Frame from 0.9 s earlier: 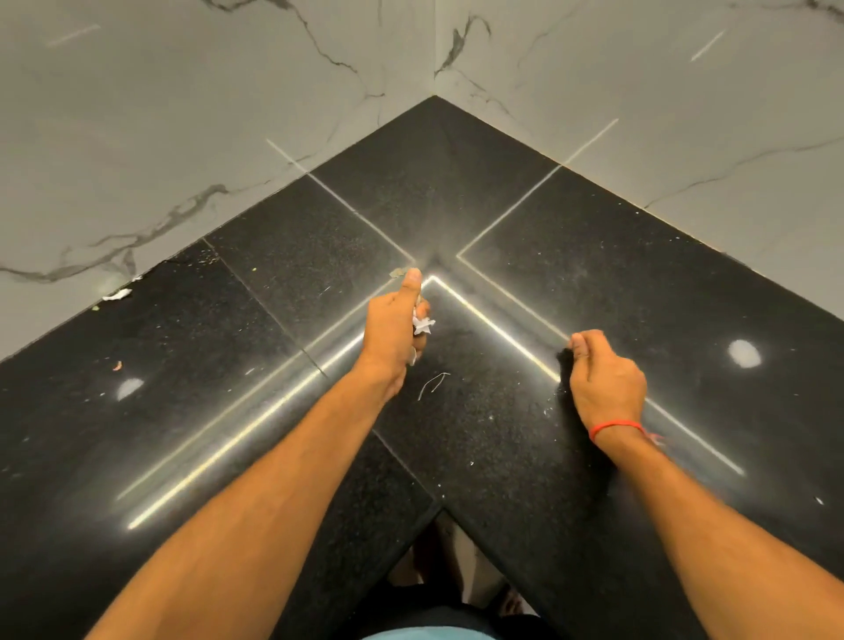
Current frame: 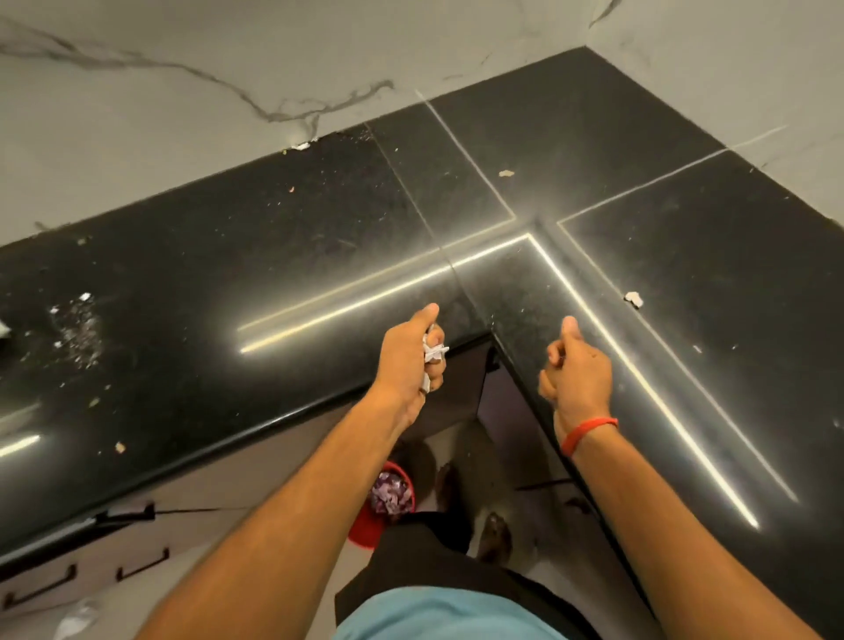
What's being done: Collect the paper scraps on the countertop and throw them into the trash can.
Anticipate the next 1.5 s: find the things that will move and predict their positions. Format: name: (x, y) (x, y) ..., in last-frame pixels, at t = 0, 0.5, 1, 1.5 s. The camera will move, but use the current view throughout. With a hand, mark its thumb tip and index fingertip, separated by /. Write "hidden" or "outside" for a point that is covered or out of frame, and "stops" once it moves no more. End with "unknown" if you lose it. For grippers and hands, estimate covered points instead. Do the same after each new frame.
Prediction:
bunch of white paper scraps: (433, 354) (371, 474) (314, 551) (355, 524)
left hand: (435, 308)/(424, 347) (380, 427)/(364, 469) (321, 523)/(310, 543) (353, 491)/(366, 506)
right hand: (567, 319)/(559, 360) (457, 446)/(451, 489) (389, 538)/(365, 560) (382, 497)/(376, 502)

